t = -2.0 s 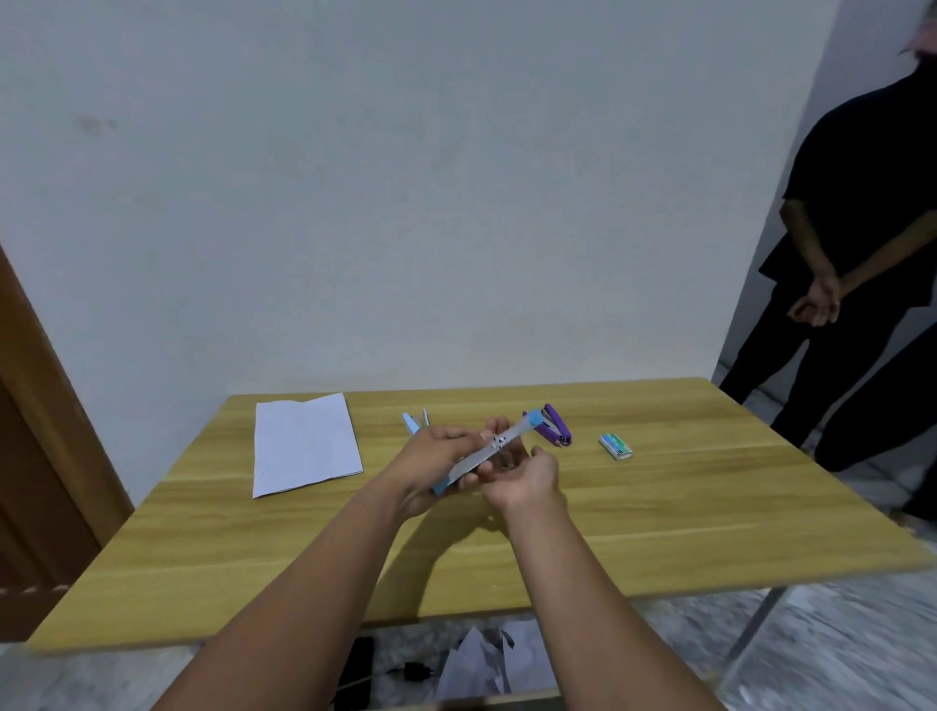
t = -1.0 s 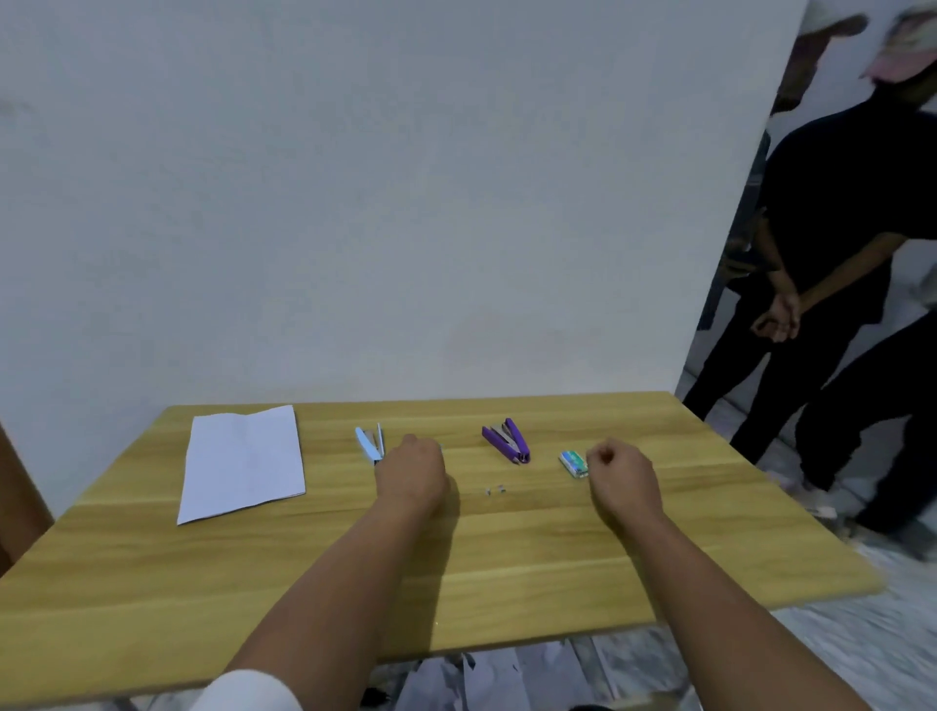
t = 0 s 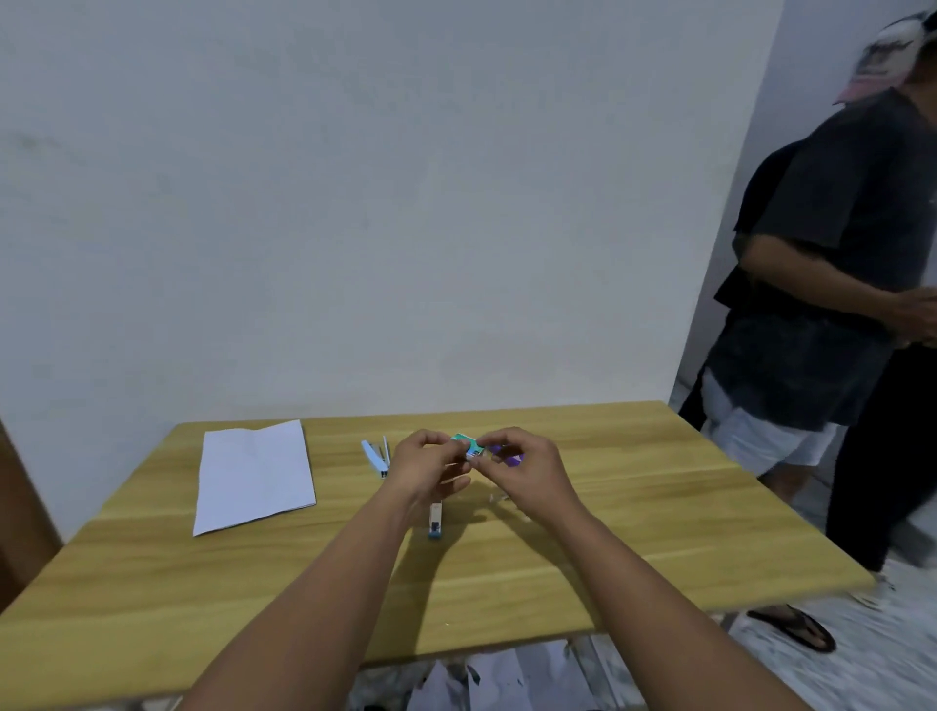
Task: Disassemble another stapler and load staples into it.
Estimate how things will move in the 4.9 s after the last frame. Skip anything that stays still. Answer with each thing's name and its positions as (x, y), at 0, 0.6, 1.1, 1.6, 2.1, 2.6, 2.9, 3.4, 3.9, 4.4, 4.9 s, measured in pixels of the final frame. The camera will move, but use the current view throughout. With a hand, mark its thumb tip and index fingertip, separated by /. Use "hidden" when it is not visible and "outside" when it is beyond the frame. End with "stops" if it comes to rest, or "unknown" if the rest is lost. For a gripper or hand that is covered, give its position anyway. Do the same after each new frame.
silver stapler with blue tips: (435, 513) (435, 513) (435, 513) (435, 513) (435, 513) (435, 513) (435, 513) (435, 513) (435, 513) (435, 513) (440, 468)
small green and blue staple box: (467, 446) (439, 445) (435, 442) (439, 450) (451, 462) (455, 462) (460, 459) (473, 462) (482, 458) (608, 464) (606, 467)
left hand: (465, 446)/(454, 445) (447, 446)/(442, 450) (441, 439)/(434, 444) (447, 450)/(441, 455) (453, 463)/(445, 464) (456, 460)/(444, 457) (463, 455)/(451, 457) (473, 455)/(465, 456) (463, 454)/(476, 454) (436, 463)/(422, 446) (421, 483)/(423, 482)
right hand: (473, 460)/(477, 446) (464, 455)/(459, 451) (472, 457)/(461, 441) (461, 462)/(457, 458) (477, 462)/(478, 461) (599, 495)/(600, 499) (560, 468)/(553, 457) (492, 469)/(484, 461) (480, 471)/(492, 465) (608, 473)/(618, 482) (605, 489)/(600, 497)

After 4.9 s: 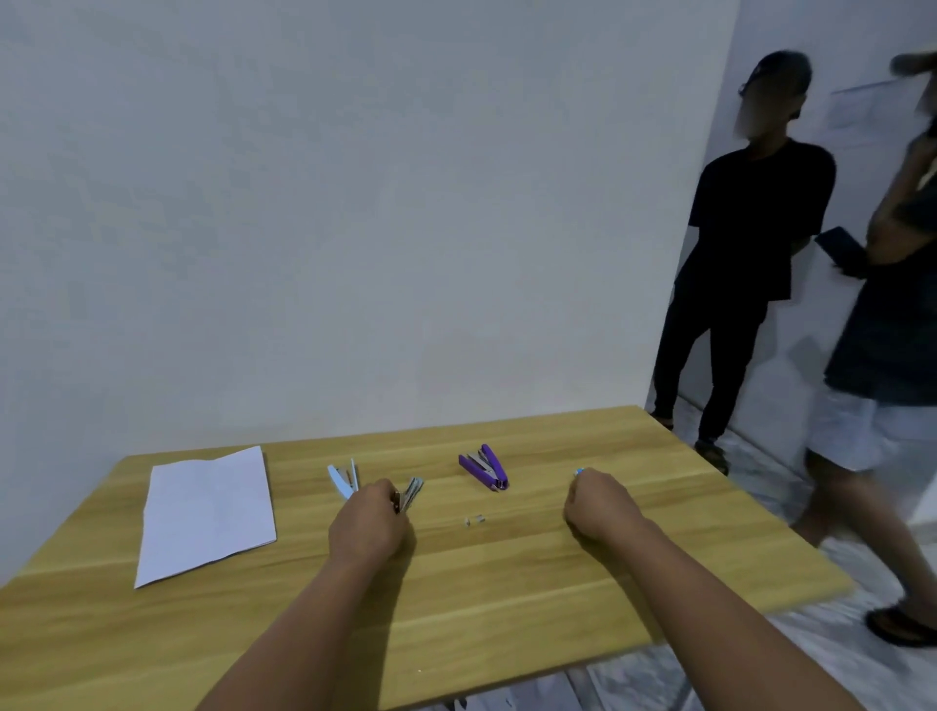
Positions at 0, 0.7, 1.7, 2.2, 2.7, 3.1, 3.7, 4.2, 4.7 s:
silver stapler with blue tips: (408, 495) (386, 536) (368, 554) (368, 557) (364, 559) (364, 561) (379, 558) (382, 557) (396, 553)
small strip of staples: hidden hidden (405, 535) (397, 542) (393, 548) (394, 551) hidden hidden hidden
left hand: (392, 509)/(393, 507) (387, 534)/(382, 534) (380, 549)/(382, 558) (382, 554)/(384, 556) (383, 557)/(384, 560) (384, 557)/(388, 560) (383, 555)/(389, 556) (387, 551)/(380, 539) (395, 538)/(406, 513)
right hand: (585, 504)/(579, 513) (512, 515)/(515, 514) (419, 540)/(416, 536) (403, 546)/(400, 540) (404, 554)/(400, 547) (404, 559)/(400, 548) (425, 539)/(414, 541) (432, 528)/(424, 532) (436, 528)/(429, 528)

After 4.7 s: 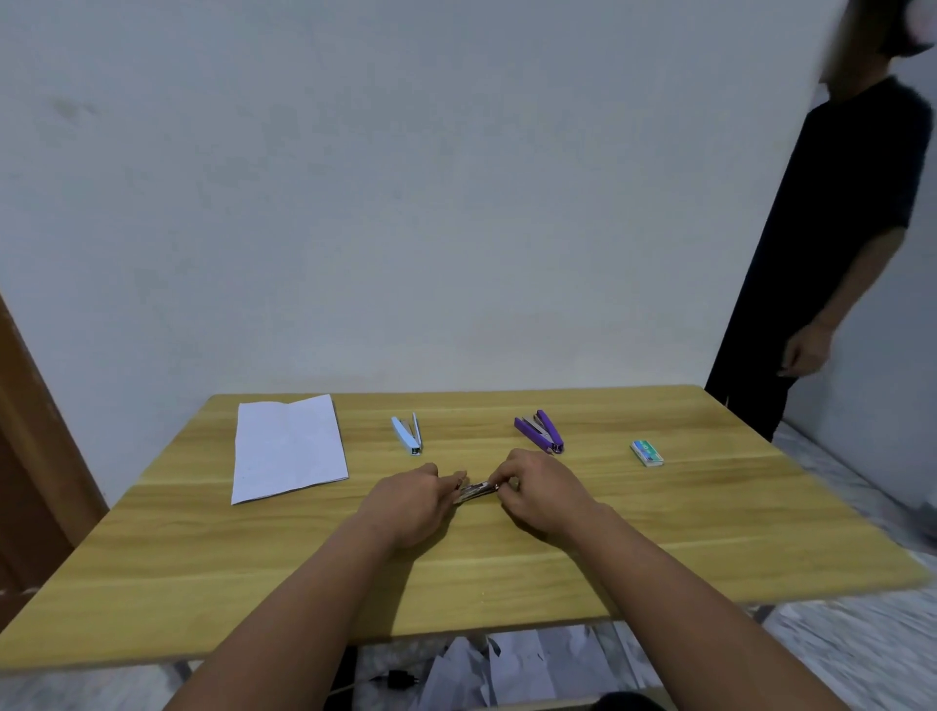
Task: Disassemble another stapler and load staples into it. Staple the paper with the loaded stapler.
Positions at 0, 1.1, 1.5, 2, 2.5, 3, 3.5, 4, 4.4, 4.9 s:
silver stapler with blue tips: (471, 493) (444, 483) (478, 475) (478, 475) (480, 470) (427, 444) (343, 408) (336, 414) (351, 398) (363, 385)
white paper: (288, 447) (288, 447) (288, 447) (288, 447) (288, 447) (288, 447) (290, 441) (271, 456) (263, 448) (265, 404)
left hand: (459, 486)/(467, 465) (441, 468)/(424, 437) (468, 475)/(466, 454) (465, 483)/(455, 476) (479, 463)/(485, 489) (266, 445)/(266, 438) (270, 459)/(253, 451) (240, 440)/(229, 418) (231, 419)/(230, 420) (200, 396)/(219, 400)
right hand: (497, 481)/(489, 481) (465, 484)/(484, 485) (484, 485)/(487, 484) (493, 494)/(489, 476) (468, 445)/(471, 455) (401, 433)/(429, 428) (330, 429)/(344, 425) (309, 431)/(308, 422) (320, 421)/(339, 421) (318, 411)/(348, 399)

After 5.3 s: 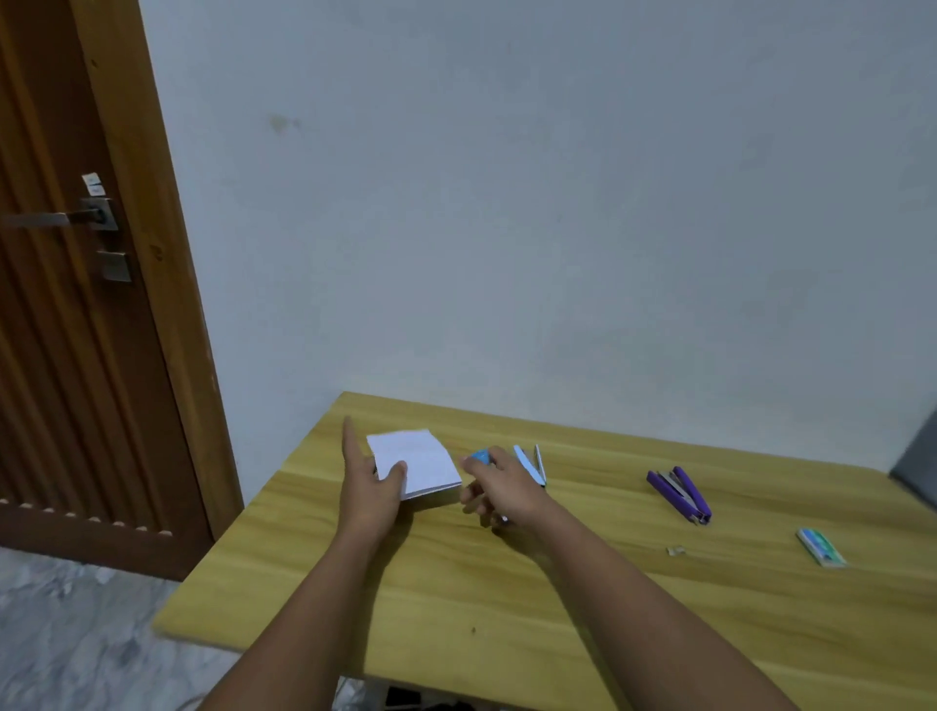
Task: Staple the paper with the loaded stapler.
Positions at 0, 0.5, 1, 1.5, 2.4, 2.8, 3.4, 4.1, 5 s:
silver stapler with blue tips: (483, 463) (484, 483) (465, 492) (462, 493) (467, 494) (465, 493) (461, 499) (466, 499) (473, 494)
white paper: (414, 462) (419, 456) (405, 447) (405, 447) (412, 444) (411, 440) (406, 441) (422, 447) (430, 444)
left hand: (401, 466)/(357, 421) (405, 464)/(397, 439) (406, 460)/(397, 438) (404, 461)/(395, 438) (410, 472)/(409, 441) (411, 478)/(413, 444) (423, 479)/(430, 464) (407, 458)/(370, 434) (421, 456)/(358, 445)
right hand: (460, 461)/(469, 473) (464, 500)/(475, 487) (452, 458)/(445, 490) (446, 453)/(446, 487) (445, 453)/(445, 487) (445, 455)/(446, 488) (440, 455)/(439, 486) (443, 460)/(444, 479) (456, 455)/(454, 473)

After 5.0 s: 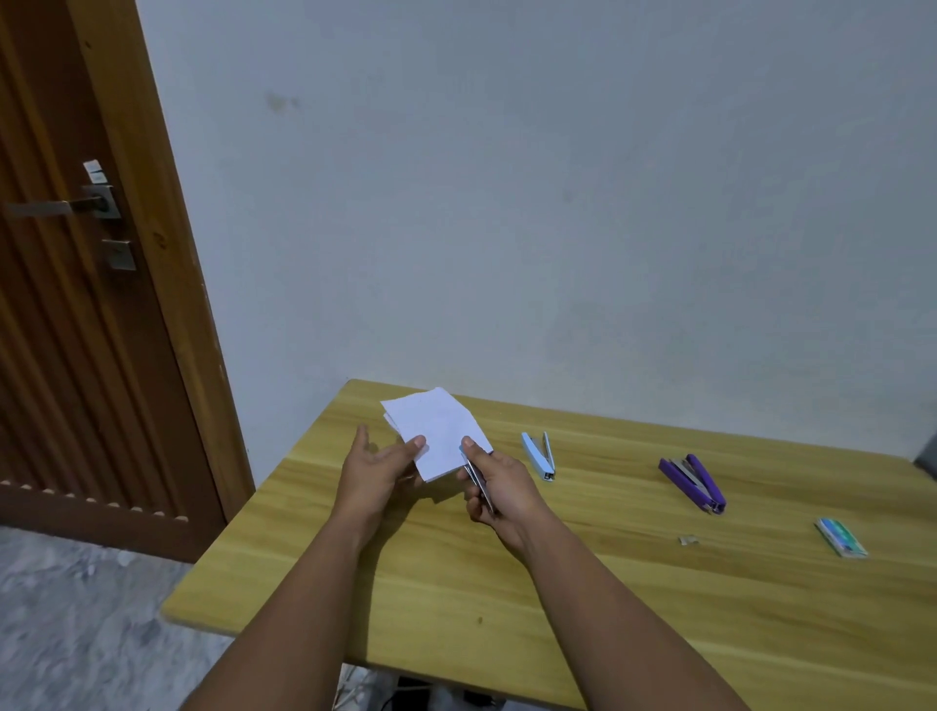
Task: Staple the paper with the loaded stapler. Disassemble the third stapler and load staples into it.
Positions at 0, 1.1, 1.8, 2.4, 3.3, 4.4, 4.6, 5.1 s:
silver stapler with blue tips: (479, 482) (484, 461) (603, 461) stops
purple stapler: (694, 484) (694, 484) (694, 484) (693, 472) (597, 518) (588, 514) (591, 511) (591, 481)
left hand: (426, 443)/(363, 432) (413, 444)/(412, 440) (415, 457)/(413, 443) (487, 448)/(473, 441) (566, 483)/(566, 485) (529, 520)/(515, 521) (526, 518)/(519, 521) (541, 473)/(516, 477)
right hand: (462, 442)/(460, 461) (479, 436)/(478, 466) (590, 464)/(615, 473) (695, 498)/(701, 477) (558, 523)/(569, 497) (617, 486)/(608, 482) (625, 488)/(612, 482) (627, 484)/(618, 481)

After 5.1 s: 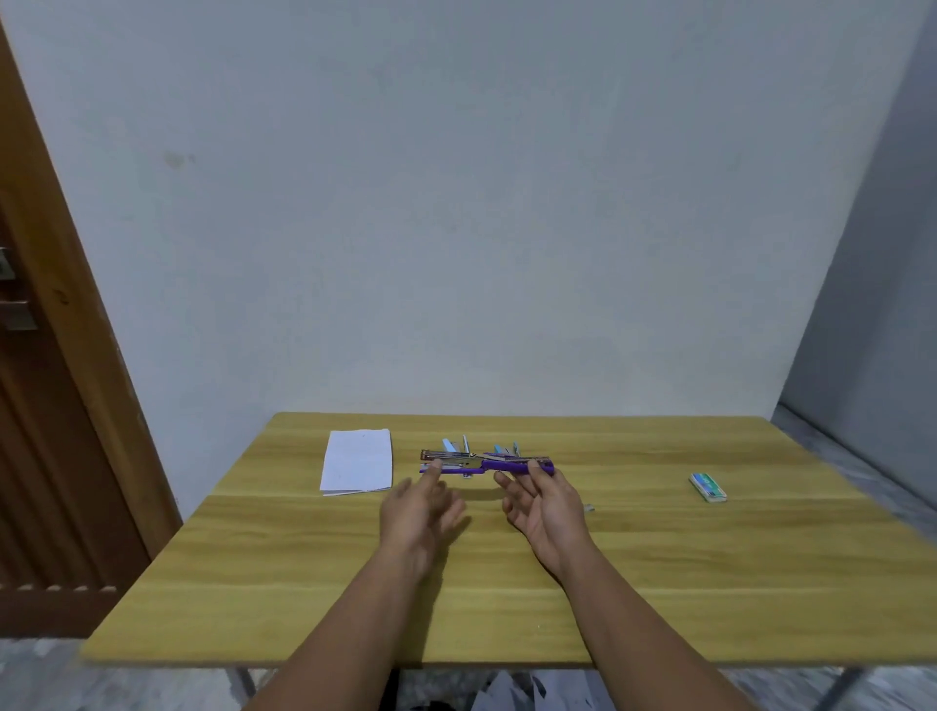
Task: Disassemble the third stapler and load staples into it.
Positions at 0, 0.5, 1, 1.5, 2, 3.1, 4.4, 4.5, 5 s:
small green and blue staple box: (707, 487) (707, 487) (707, 487) (707, 487) (707, 487) (707, 487) (575, 478) (558, 475) (495, 478)
purple stapler: (486, 465) (457, 466) (540, 505) (547, 482) (547, 473) (569, 459) (577, 491) stops
left hand: (447, 466)/(430, 475) (452, 446)/(468, 465) (518, 482)/(513, 503) (522, 478)/(523, 494) (521, 466)/(532, 472) (561, 496)/(548, 477) (577, 479)/(561, 472) (557, 479)/(550, 476) (504, 483)/(495, 480)
right hand: (526, 465)/(520, 465) (515, 456)/(509, 463) (573, 468)/(535, 457) (624, 492)/(632, 503) (564, 457)/(562, 440) (558, 447)/(569, 453) (587, 497)/(591, 478) (570, 487)/(573, 474) (535, 493)/(522, 474)

